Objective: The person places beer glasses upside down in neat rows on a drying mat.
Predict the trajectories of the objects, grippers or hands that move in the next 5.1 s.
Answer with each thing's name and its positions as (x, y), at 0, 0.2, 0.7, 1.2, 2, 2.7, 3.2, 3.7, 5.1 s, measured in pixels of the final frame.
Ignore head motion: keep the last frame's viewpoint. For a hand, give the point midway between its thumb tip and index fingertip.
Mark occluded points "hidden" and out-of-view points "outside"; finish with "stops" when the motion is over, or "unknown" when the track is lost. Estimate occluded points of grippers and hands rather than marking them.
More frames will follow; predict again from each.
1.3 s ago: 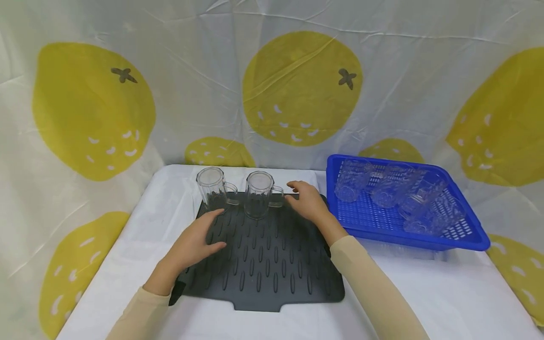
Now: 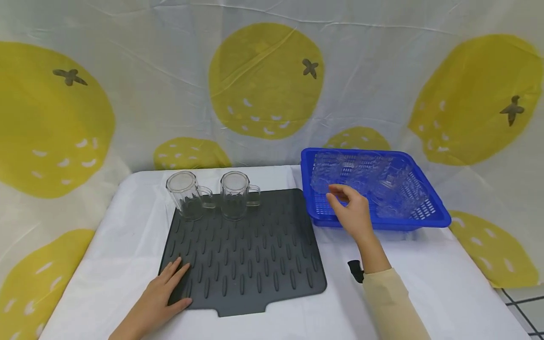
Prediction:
clear beer glass with handle: (400, 200) (400, 200) (400, 200) (400, 200) (404, 192) (400, 194) (399, 192) (406, 188) (373, 174)
right hand: (334, 191) (347, 187) (383, 178) (386, 188) (388, 192) (421, 203) (423, 210) (436, 195) (407, 179)

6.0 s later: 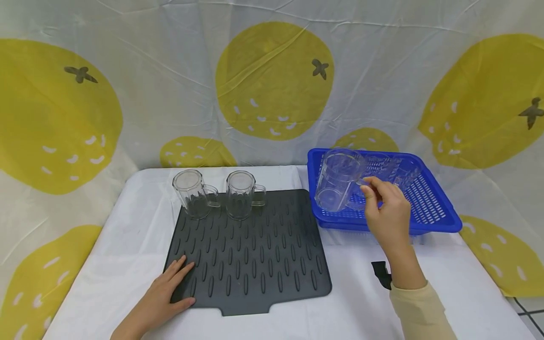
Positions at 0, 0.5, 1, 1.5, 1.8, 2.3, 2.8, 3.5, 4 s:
clear beer glass with handle: (338, 179) (319, 186) (299, 192) (288, 199) (283, 202) (278, 206) (274, 209) (272, 207) (269, 208)
right hand: (371, 183) (352, 189) (331, 195) (319, 201) (314, 204) (308, 208) (304, 211) (303, 210) (299, 217)

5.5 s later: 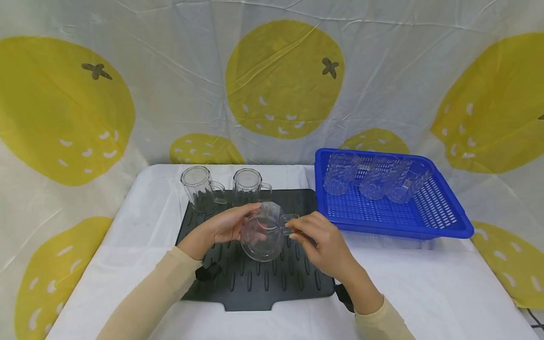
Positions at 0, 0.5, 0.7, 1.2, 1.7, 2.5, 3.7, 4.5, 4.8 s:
clear beer glass with handle: (264, 231) (264, 223) (263, 224) (265, 219) (270, 221) (278, 209) (284, 198) stops
left hand: (268, 210) (258, 200) (257, 201) (263, 210) (271, 217) (283, 197) (290, 188) (293, 190) (287, 191)
right hand: (293, 232) (291, 238) (292, 238) (295, 235) (306, 216) (310, 206) (312, 192) stops

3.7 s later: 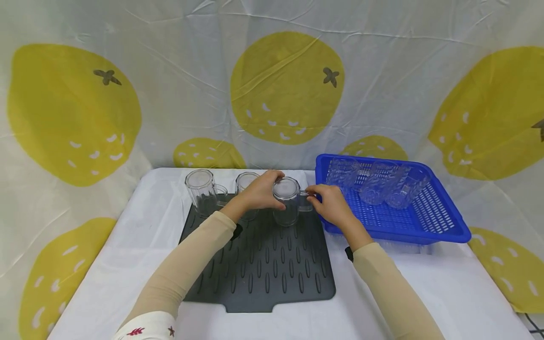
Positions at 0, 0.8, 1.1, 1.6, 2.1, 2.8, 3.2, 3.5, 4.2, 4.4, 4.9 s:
left hand: (291, 192) (294, 193) (289, 194) (256, 221) (207, 264) (195, 279) stops
right hand: (313, 195) (315, 197) (315, 196) (324, 197) (349, 187) (370, 173) (377, 160) (373, 160) (362, 168) (360, 172) (358, 170)

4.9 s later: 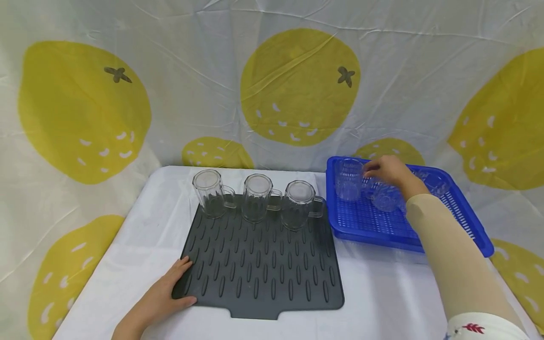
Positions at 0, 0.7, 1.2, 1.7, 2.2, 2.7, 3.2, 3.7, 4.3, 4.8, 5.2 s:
clear beer glass with handle: (349, 179) (358, 157) (353, 165) (342, 175) (327, 189) (306, 200) (282, 208) (266, 214) (256, 220) (253, 225) (245, 234)
right hand: (371, 174) (381, 153) (381, 159) (371, 170) (357, 181) (335, 193) (311, 201) (293, 208) (283, 213) (278, 218) (270, 234)

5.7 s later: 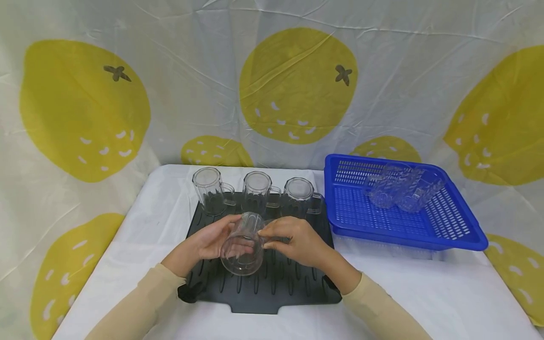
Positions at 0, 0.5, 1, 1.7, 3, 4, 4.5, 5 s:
clear beer glass with handle: (244, 246) (242, 236) (236, 237) (233, 236) (206, 241) stops
left hand: (252, 225) (238, 213) (235, 223) (234, 235) (207, 235) (198, 268) (199, 279) (199, 279)
right hand: (266, 244) (266, 246) (274, 234) (267, 232) (237, 239) (236, 239) (262, 228) (313, 197)

